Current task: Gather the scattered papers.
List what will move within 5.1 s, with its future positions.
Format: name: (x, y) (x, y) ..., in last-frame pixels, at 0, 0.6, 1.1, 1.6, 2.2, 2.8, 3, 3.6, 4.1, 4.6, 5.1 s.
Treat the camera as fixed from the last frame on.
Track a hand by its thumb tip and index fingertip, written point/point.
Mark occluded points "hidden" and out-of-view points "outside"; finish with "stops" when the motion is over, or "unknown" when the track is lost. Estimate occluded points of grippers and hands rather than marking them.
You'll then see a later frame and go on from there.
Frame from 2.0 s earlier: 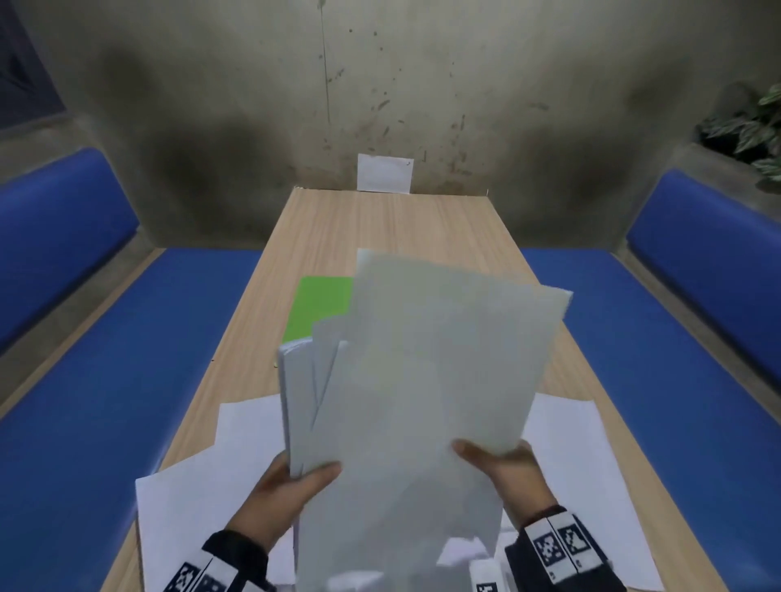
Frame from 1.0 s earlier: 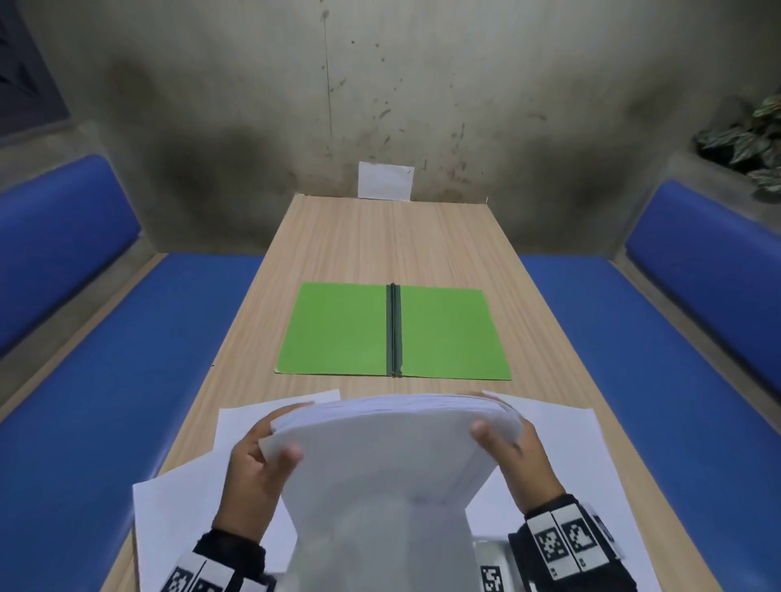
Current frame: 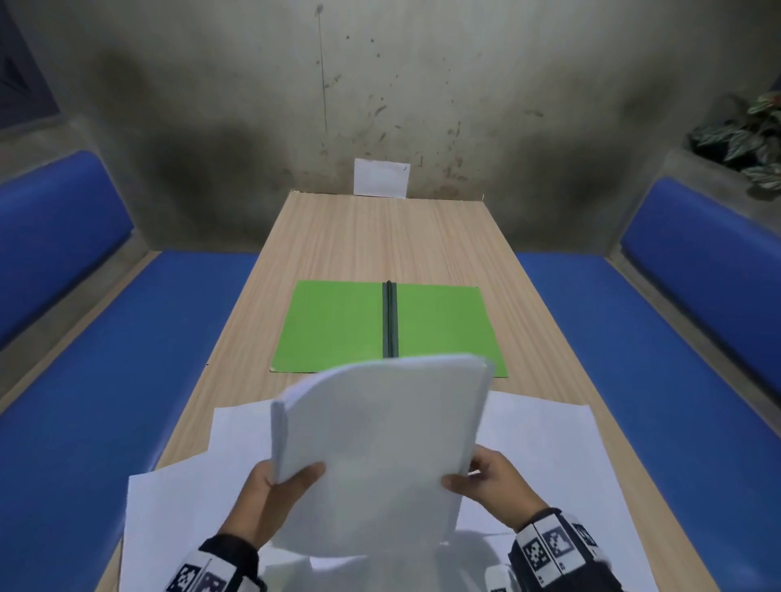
stack of white papers: (378, 456) (268, 484) (248, 523) (212, 533) (281, 495) (290, 513) (292, 516) (292, 461) (370, 500) (377, 492) (396, 418)
white paper sheet: (418, 438) (426, 466) (414, 471) (493, 464) (463, 527) (444, 523) (452, 481) (428, 452) hidden hidden hidden
white paper sheet: (174, 510) (174, 510) (131, 516) (105, 513) hidden hidden hidden hidden hidden hidden hidden
white paper sheet: (242, 427) (242, 427) (242, 427) (242, 427) (242, 427) (242, 427) (190, 454) hidden hidden hidden hidden
left hand: (325, 462)/(323, 466) (228, 496)/(230, 491) (195, 546)/(162, 548) (155, 564)/(132, 580) (233, 486)/(229, 479) (235, 513)/(220, 511) (232, 511)/(221, 512) (264, 453)/(265, 438) (310, 458)/(303, 462) (322, 502)/(319, 476) (323, 428)/(276, 354)
right hand: (442, 483)/(437, 466) (485, 502)/(514, 517) (482, 523)/(499, 523) (572, 457)/(575, 458) (496, 512)/(507, 500) (487, 507)/(489, 509) (517, 461)/(511, 463) (485, 446)/(480, 431) (444, 501)/(444, 499) (435, 467)/(442, 472) (436, 446)/(437, 411)

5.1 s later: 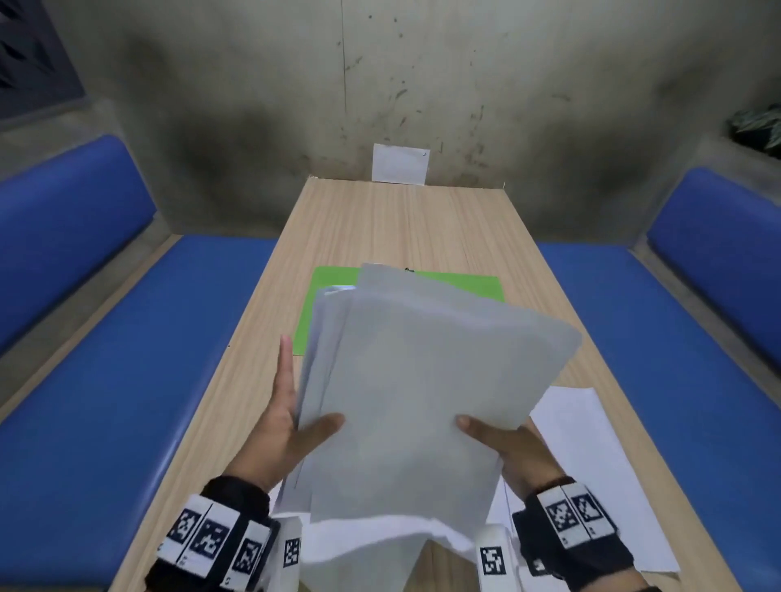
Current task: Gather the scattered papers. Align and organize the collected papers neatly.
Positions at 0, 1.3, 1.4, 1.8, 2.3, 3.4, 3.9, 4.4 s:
stack of white papers: (417, 403) (410, 443) (404, 443) (388, 426) (322, 487) (345, 479) (356, 484) (403, 460)
white paper sheet: (589, 458) (589, 458) (589, 458) (589, 458) (565, 467) (505, 503) (558, 362) hidden
left hand: (346, 410)/(300, 336) (366, 448)/(372, 408) (360, 446)/(359, 417) (338, 440)/(337, 446) (301, 493)/(272, 479) (305, 498)/(292, 475) (303, 484)/(299, 465) (362, 463)/(352, 440)
right hand: (458, 431)/(458, 398) (444, 449)/(450, 419) (444, 450)/(451, 426) (462, 464)/(471, 455) (587, 503)/(644, 490) (544, 499)/(557, 464) (581, 407)/(581, 400) (446, 479)/(464, 451)

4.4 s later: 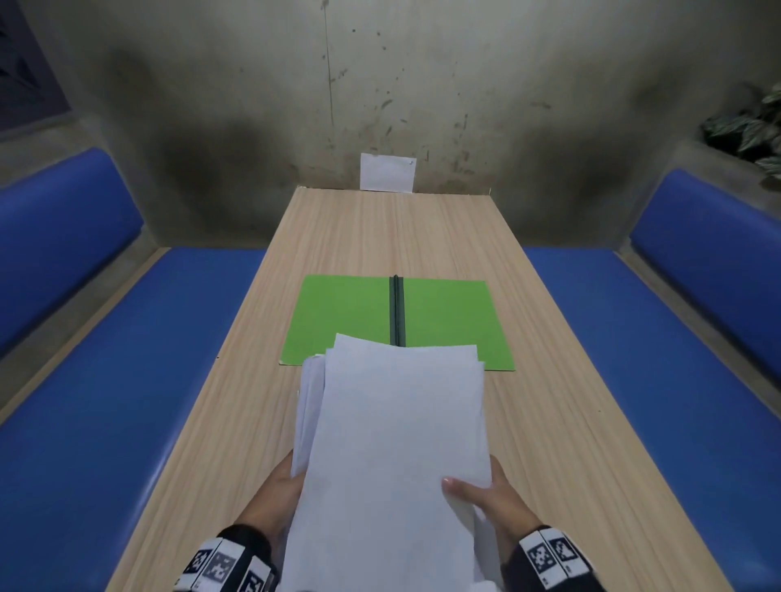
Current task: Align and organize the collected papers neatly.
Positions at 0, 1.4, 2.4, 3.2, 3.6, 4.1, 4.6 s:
stack of white papers: (393, 466) (405, 447) (393, 444) (415, 389) (407, 444) (403, 455) (398, 450)
left hand: (351, 471)/(341, 449) (344, 437)/(338, 389) (378, 429)/(379, 412) (369, 440)/(354, 410) (329, 425)/(318, 402) (321, 411)/(307, 409) (326, 435)/(311, 416)
right hand: (436, 484)/(454, 455) (462, 435)/(463, 406) (427, 431)/(431, 443) (465, 431)/(473, 412) (499, 414)/(487, 417) (492, 422)/(496, 435) (460, 454)/(470, 443)

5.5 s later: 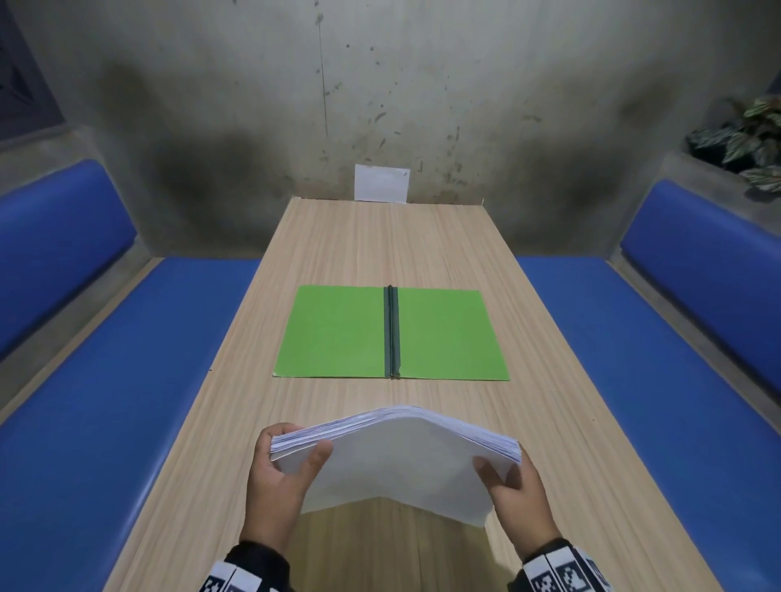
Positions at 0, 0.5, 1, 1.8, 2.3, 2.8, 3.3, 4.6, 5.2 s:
stack of white papers: (395, 458) (423, 480) (405, 465) (402, 469) (385, 448) (379, 474) (405, 421) (408, 453) (405, 463)
left hand: (337, 438)/(306, 432) (425, 466)/(412, 395) (339, 441)/(347, 425) (361, 481)/(359, 448) (333, 430)/(268, 343) (329, 442)/(324, 441) (334, 437)/(338, 445) (331, 430)/(318, 419) (339, 457)/(317, 442)
right hand: (474, 458)/(477, 442) (450, 425)/(415, 415) (472, 458)/(477, 408) (442, 486)/(443, 462) (445, 461)/(473, 479) (476, 451)/(492, 402) (465, 437)/(469, 432) (468, 465)/(476, 450) (466, 485)/(473, 459)

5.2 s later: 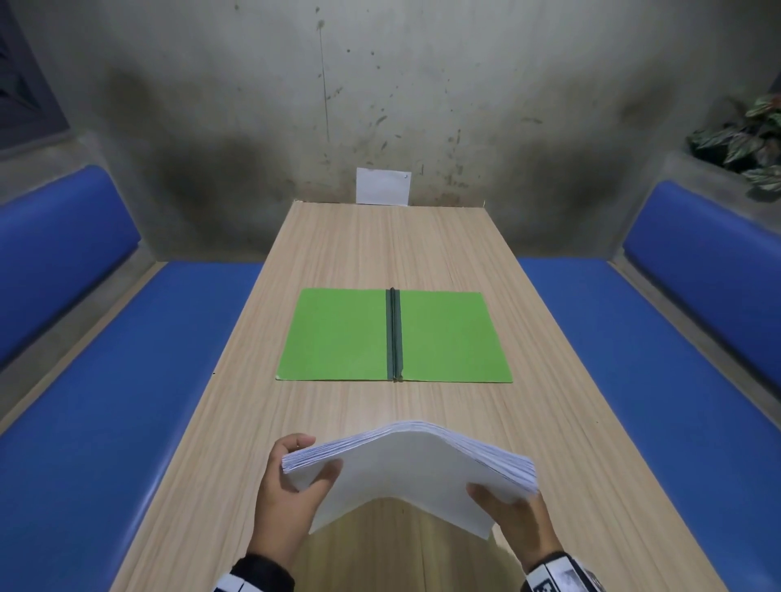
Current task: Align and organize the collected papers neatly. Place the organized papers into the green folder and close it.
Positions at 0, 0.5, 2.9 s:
stack of white papers: (408, 466) (430, 477) hidden
left hand: (342, 460)/(320, 445) (420, 485)/(414, 400) unknown
right hand: (469, 488)/(476, 462) (465, 461)/(450, 457) unknown

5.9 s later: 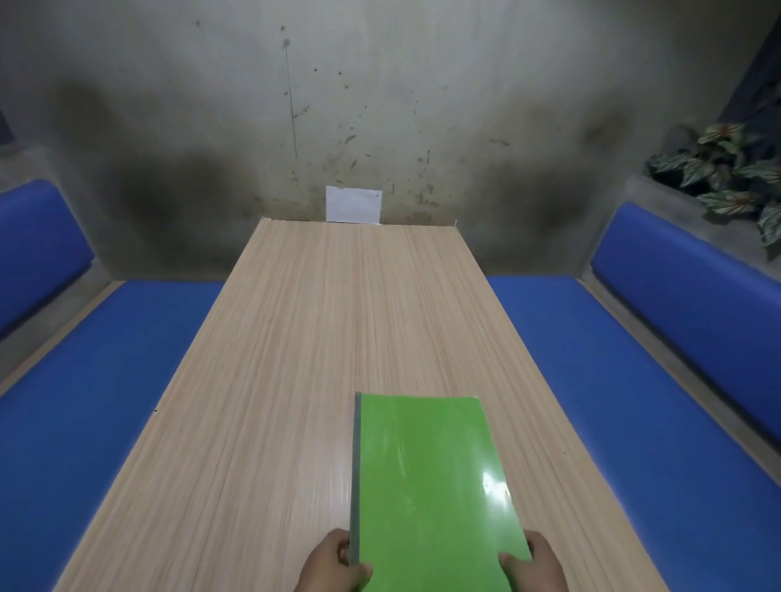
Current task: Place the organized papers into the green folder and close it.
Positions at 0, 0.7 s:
green folder: (433, 491) (438, 456)
left hand: (377, 571)/(365, 548) (384, 505)/(374, 491)
right hand: (501, 561)/(508, 545) (492, 508)/(517, 499)

